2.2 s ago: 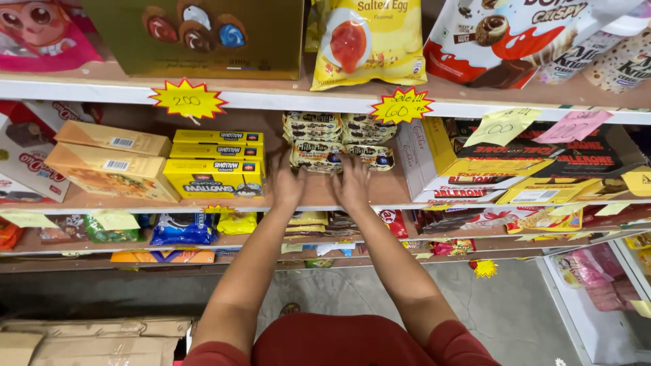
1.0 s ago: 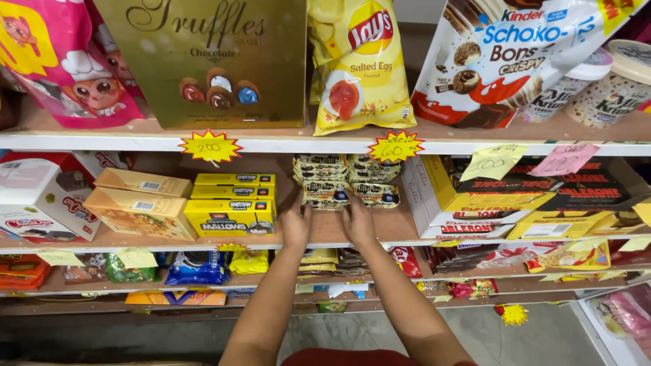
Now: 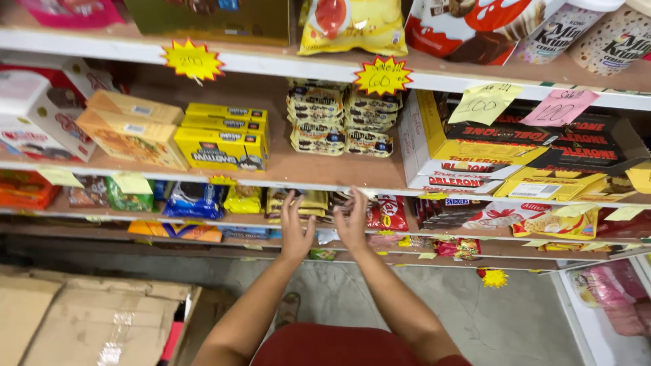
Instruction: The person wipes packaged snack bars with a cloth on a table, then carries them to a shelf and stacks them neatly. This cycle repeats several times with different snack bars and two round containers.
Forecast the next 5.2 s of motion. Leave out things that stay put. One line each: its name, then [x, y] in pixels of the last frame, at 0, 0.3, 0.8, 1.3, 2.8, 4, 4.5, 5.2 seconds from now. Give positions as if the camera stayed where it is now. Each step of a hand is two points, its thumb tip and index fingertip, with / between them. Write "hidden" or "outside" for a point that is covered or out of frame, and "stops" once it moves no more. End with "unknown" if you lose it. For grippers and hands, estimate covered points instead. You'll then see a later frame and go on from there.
left hand: [311, 216]/[298, 196] [312, 257]/[305, 240] [229, 328]/[227, 323] outside outside outside outside outside
right hand: [337, 208]/[353, 187] [316, 271]/[321, 247] [257, 322]/[251, 305] outside outside outside outside outside

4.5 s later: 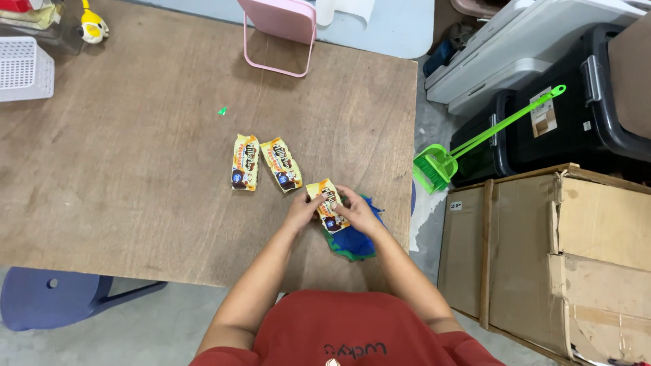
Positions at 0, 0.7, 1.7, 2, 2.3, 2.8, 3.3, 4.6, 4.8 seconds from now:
yellow Milkita snack pack: [328, 205] [320, 184] [353, 190] [340, 188] [360, 184] [338, 185] [341, 180] [370, 195] [429, 226]
blue cloth with green edge: [353, 232] [359, 219] [333, 191] [368, 176] [330, 183] [362, 185] [369, 192] [331, 189] [331, 189]
left hand: [324, 194]/[322, 194] [306, 190]/[308, 180] [325, 188]/[334, 180] [318, 184]/[329, 172] [322, 185]/[328, 174] [305, 173]/[317, 171] [325, 176]/[345, 173] [380, 204]/[354, 168] [419, 224]/[412, 194]
right hand: [332, 205]/[332, 186] [364, 211]/[369, 200] [326, 207]/[330, 182] [360, 176]/[358, 169] [323, 195]/[330, 169] [355, 184]/[353, 174] [356, 210]/[381, 178] [361, 222]/[378, 198] [410, 247]/[424, 235]

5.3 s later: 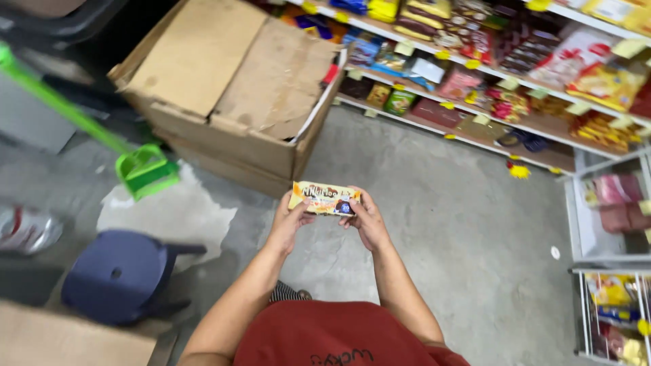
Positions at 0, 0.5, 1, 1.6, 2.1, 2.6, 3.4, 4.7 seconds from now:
yellow Milkita snack pack: [325, 199] [396, 153] [465, 87] outside outside outside stops
left hand: [306, 199]/[304, 189] [377, 158]/[379, 157] [443, 100]/[443, 85] [488, 12]/outside outside outside outside outside
right hand: [352, 201]/[348, 189] [413, 168]/[416, 164] [468, 115]/[469, 113] [506, 29]/[511, 22] outside outside outside outside

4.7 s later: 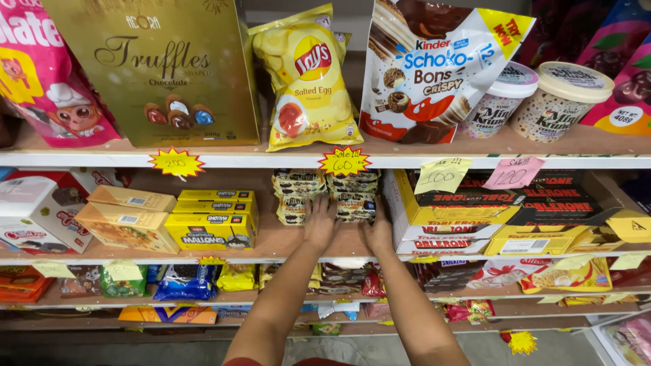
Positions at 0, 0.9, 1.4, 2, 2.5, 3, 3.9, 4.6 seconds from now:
left hand: [341, 221]/[335, 200] [310, 362]/[298, 340] outside unknown
right hand: [362, 220]/[379, 195] [324, 353]/[331, 325] outside outside unknown

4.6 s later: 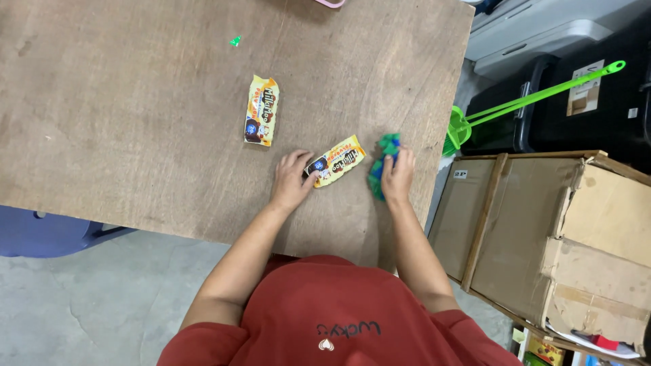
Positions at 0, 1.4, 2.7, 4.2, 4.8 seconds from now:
yellow Milkita snack pack: [335, 162] [324, 157] [339, 184] [417, 308] outside
blue cloth with green edge: [384, 166] [338, 148] [357, 161] [299, 124] hidden
left hand: [317, 174]/[312, 154] [314, 143]/[320, 143] [340, 171]/[343, 153] [389, 266]/[396, 254] outside
right hand: [389, 156]/[394, 147] [335, 163]/[338, 134] [341, 165]/[346, 134] [377, 289]/[395, 279] outside

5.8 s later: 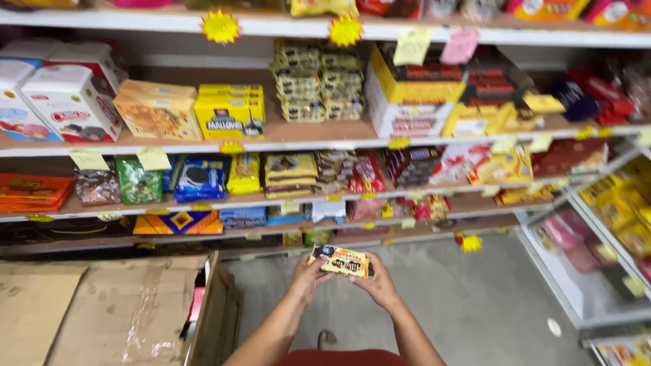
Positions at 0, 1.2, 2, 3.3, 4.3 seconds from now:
yellow Milkita snack pack: [341, 261] [301, 101] stops
left hand: [325, 258]/[323, 253] [296, 113]/[281, 95] [295, 109]/[269, 97] [281, 105]/[278, 101] [289, 107]/[281, 103]
right hand: [351, 279]/[360, 255] [311, 109]/[321, 93] [312, 113]/[323, 95] [313, 121]/[320, 113] [317, 114]/[318, 112]

